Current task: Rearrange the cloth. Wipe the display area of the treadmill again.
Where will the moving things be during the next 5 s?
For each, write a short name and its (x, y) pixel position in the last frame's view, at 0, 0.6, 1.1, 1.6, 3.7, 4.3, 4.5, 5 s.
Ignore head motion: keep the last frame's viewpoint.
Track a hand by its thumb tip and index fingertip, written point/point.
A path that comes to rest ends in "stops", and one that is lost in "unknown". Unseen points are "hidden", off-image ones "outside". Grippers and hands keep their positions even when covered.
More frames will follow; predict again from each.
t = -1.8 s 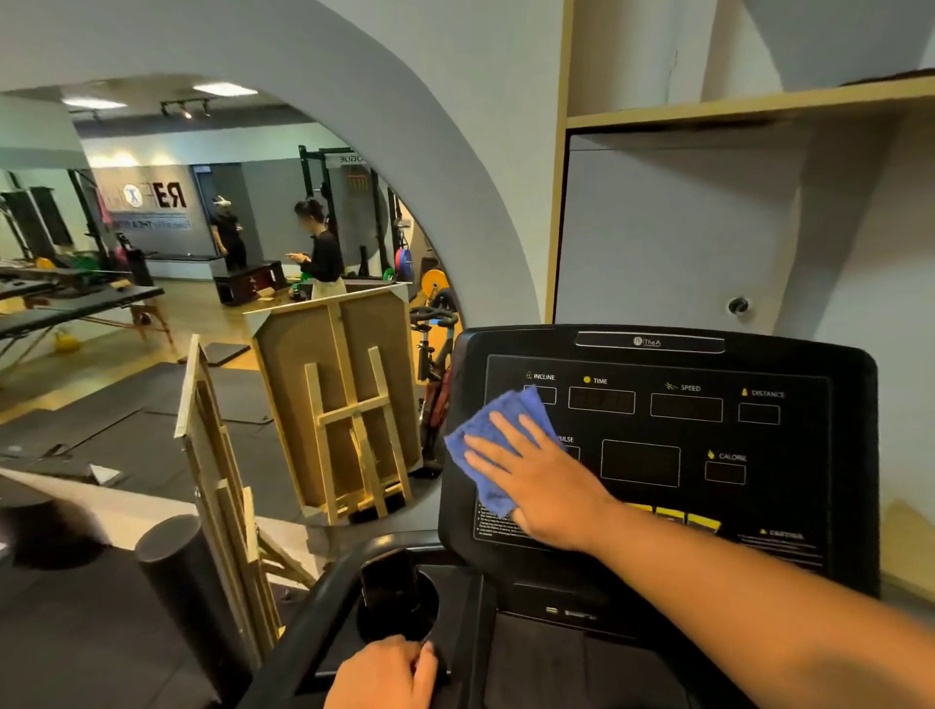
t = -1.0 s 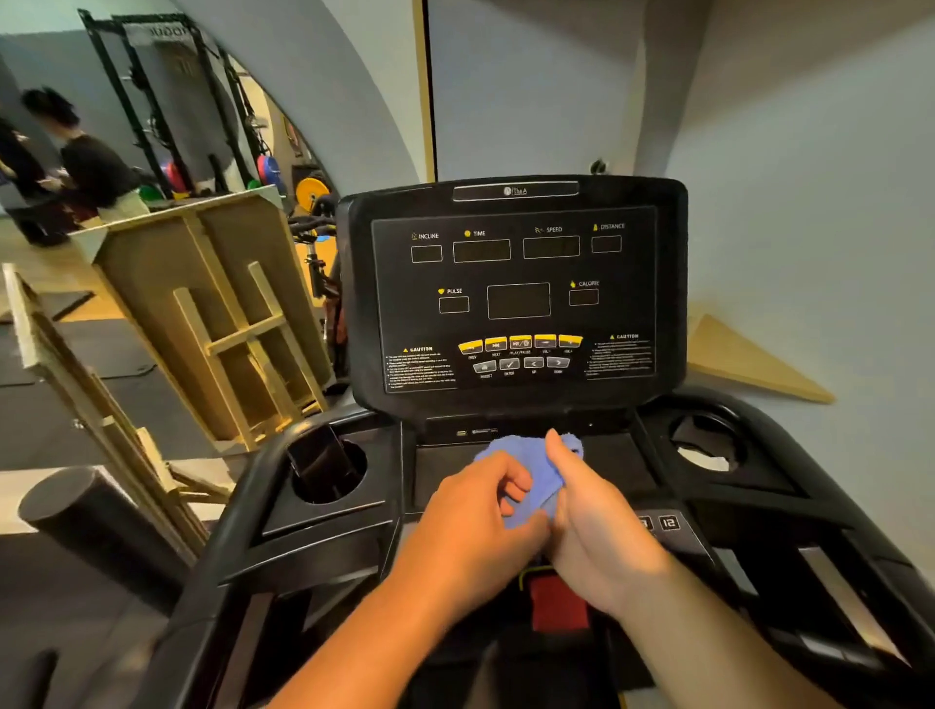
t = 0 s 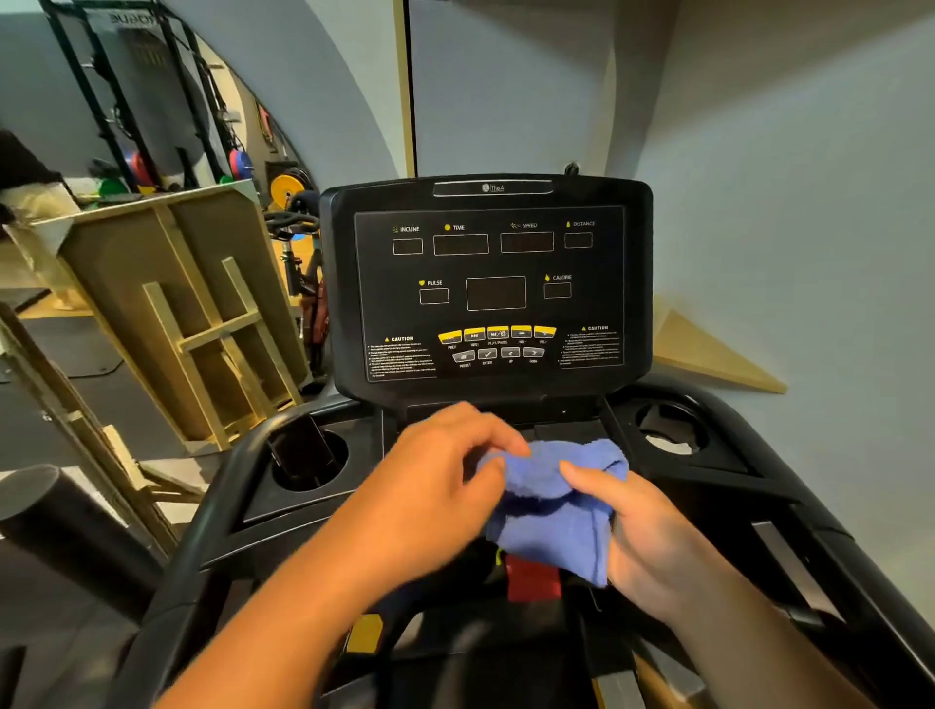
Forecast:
blue cleaning cloth: (555, 504) (581, 491) (575, 491) (539, 467) hidden (454, 268) (484, 251) (408, 266)
left hand: (497, 457)/(528, 451) (551, 404)/(575, 441) (530, 420)/(539, 434) (515, 410)/(518, 410) (338, 488)/(341, 492) (341, 460)/(326, 489) (340, 461)/(327, 488) (341, 457)/(330, 480)
right hand: (562, 461)/(532, 459) (600, 436)/(580, 431) (621, 441)/(588, 448) (599, 463)/(592, 449) unknown

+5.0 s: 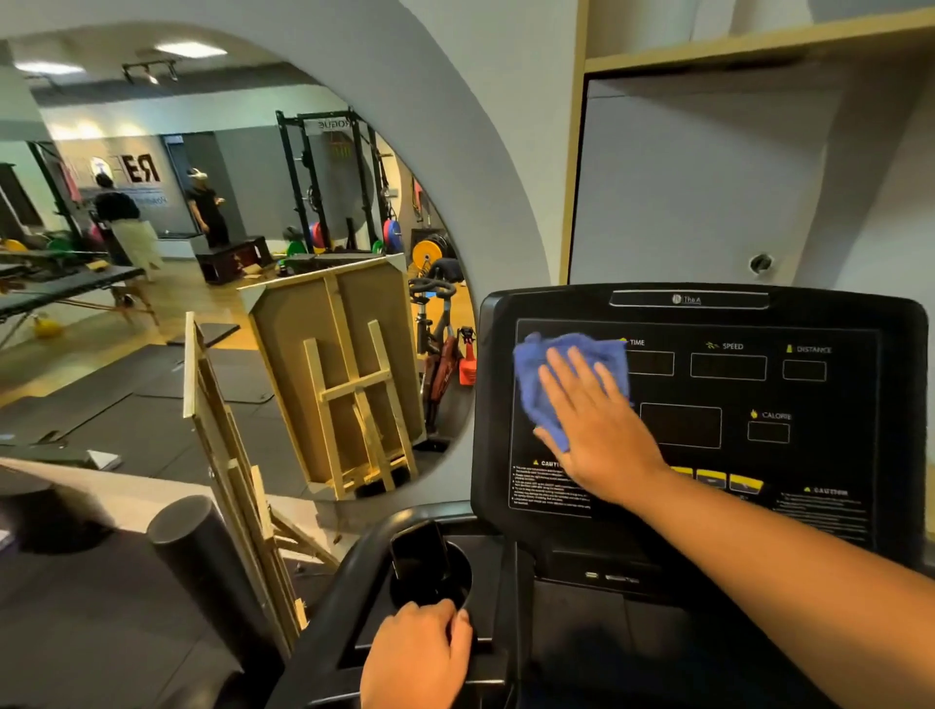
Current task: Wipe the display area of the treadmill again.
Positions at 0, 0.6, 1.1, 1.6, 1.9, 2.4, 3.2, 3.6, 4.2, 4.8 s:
blue cleaning cloth: (570, 380) (530, 300) (587, 324) (586, 463) (608, 363) (703, 312) (650, 411) (768, 332) (769, 335) (752, 377)
left hand: (470, 602)/(453, 624) (469, 600)/(456, 622) (467, 601)/(453, 625) (467, 607)/(452, 643) (465, 608)/(450, 643) (464, 607)/(451, 633) (466, 603)/(456, 630) (466, 602)/(456, 632) (463, 601)/(455, 632) (462, 606)/(453, 642)
right hand: (541, 425)/(554, 366) (498, 338)/(508, 287) (561, 368)/(569, 315) (591, 512)/(568, 458) (564, 410)/(576, 355) (644, 345)/(674, 296) (636, 465)/(619, 407) (702, 362)/(731, 314) (719, 376)/(732, 323) (716, 423)/(713, 367)

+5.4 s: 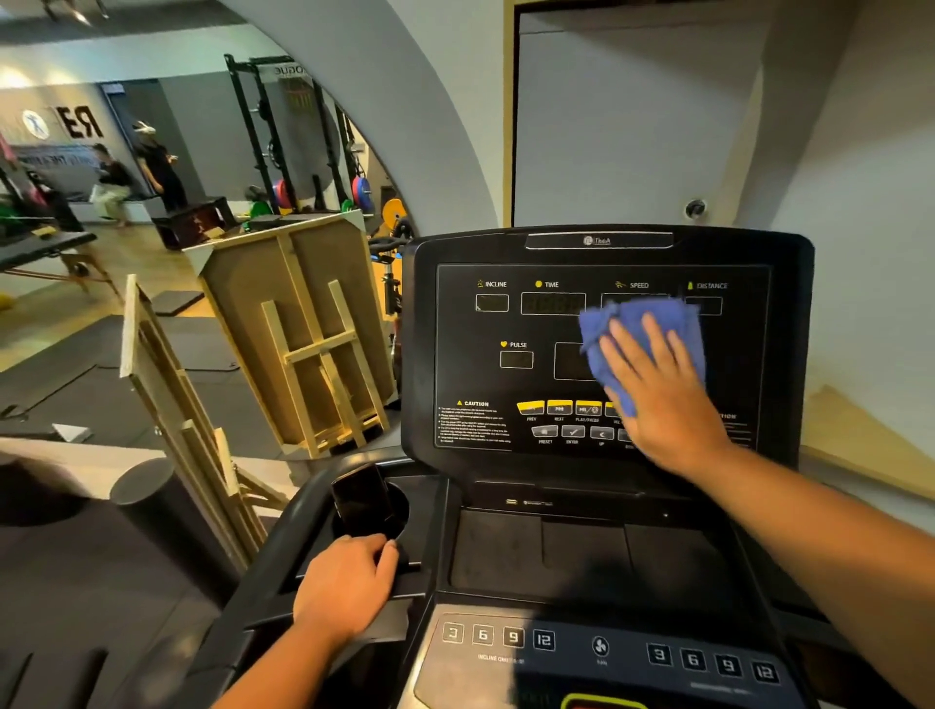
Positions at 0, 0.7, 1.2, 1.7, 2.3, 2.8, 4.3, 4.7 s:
blue cleaning cloth: (643, 345) (728, 378) (696, 387) (580, 453) (649, 461) (453, 391) (574, 335) (766, 372)
right hand: (614, 392)/(610, 336) (697, 419)/(705, 372) (674, 431)/(669, 375) (558, 510)/(544, 458) (647, 512)/(620, 461) (452, 439)/(427, 404) (559, 376)/(549, 329) (726, 407)/(751, 366)

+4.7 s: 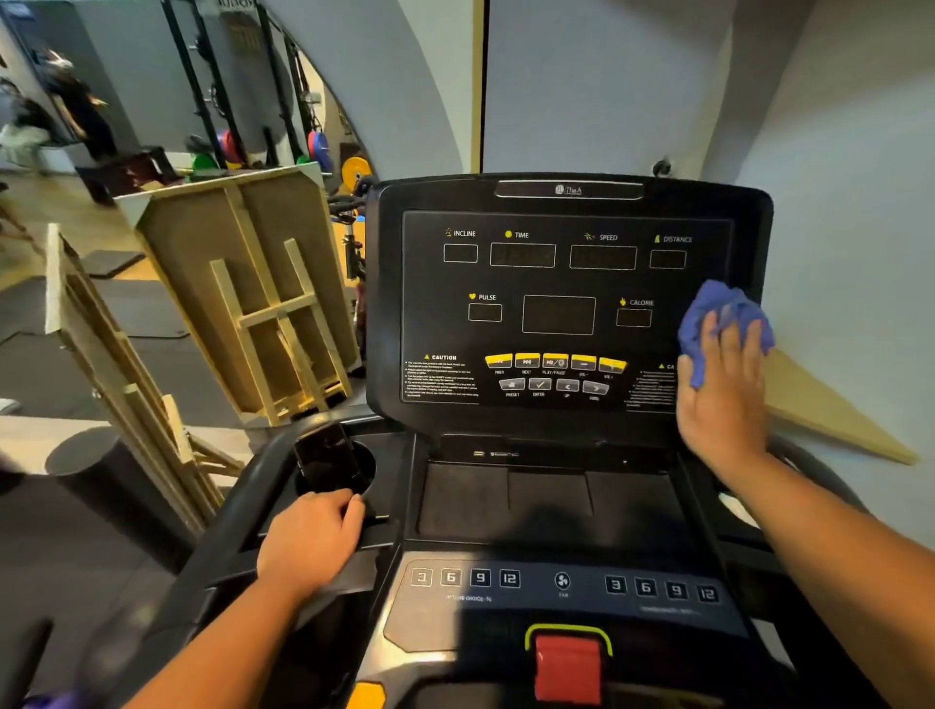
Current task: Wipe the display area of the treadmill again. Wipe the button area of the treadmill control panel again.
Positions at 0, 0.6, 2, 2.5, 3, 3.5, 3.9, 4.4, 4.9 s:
blue cleaning cloth: (723, 325) (719, 551) (515, 596) (493, 611) (543, 621) (625, 610) (528, 612) (541, 579) (618, 592)
left hand: (355, 492)/(348, 527) (351, 605)/(357, 555) (348, 652)/(332, 698) (343, 648)/(346, 700) (341, 654)/outside (342, 649)/(342, 708) (347, 647)/(347, 708) (342, 649)/outside (340, 652)/(330, 704)
right hand: (685, 358)/(709, 319) (758, 529)/(748, 548) (449, 650)/(473, 583) (464, 690)/(457, 618) outside/(507, 641) (602, 681)/(594, 611) (497, 698)/(496, 620) (456, 625)/(505, 567) (588, 665)/(596, 594)

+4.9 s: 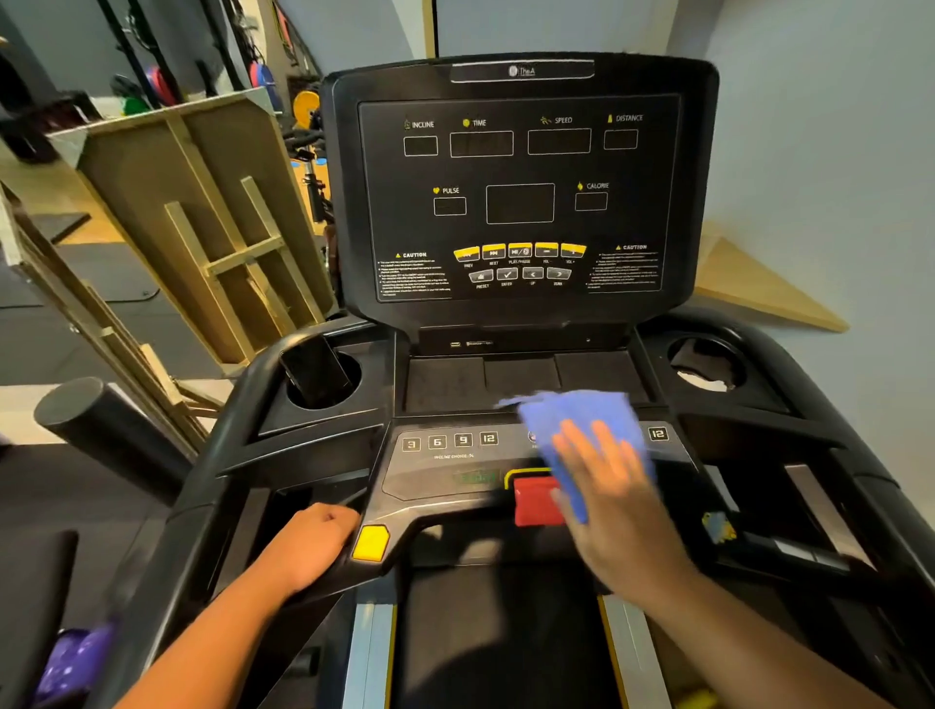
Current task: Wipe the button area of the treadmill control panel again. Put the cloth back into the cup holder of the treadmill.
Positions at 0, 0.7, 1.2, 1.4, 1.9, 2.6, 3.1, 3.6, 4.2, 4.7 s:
blue cleaning cloth: (581, 439) (469, 482) (534, 430) (404, 462) (479, 495) (587, 504) (716, 492) (819, 544) (876, 575) (828, 591)
left hand: (347, 515)/(342, 549) (349, 516)/(351, 555) (350, 513)/(358, 553) (353, 511)/(350, 548) (439, 383)/(471, 435) (550, 440)/(556, 451) (710, 475)/(735, 447) (814, 521)/(820, 512) (866, 578)/(831, 576) (799, 523)/(806, 519)
right hand: (558, 495)/(564, 445) (471, 544)/(448, 503) (472, 462)/(508, 425) (378, 545)/(379, 483) (492, 399)/(477, 413) (625, 491)/(594, 457) (735, 479)/(714, 472) (846, 547)/(808, 559) outside/(917, 513) (825, 534)/(799, 507)

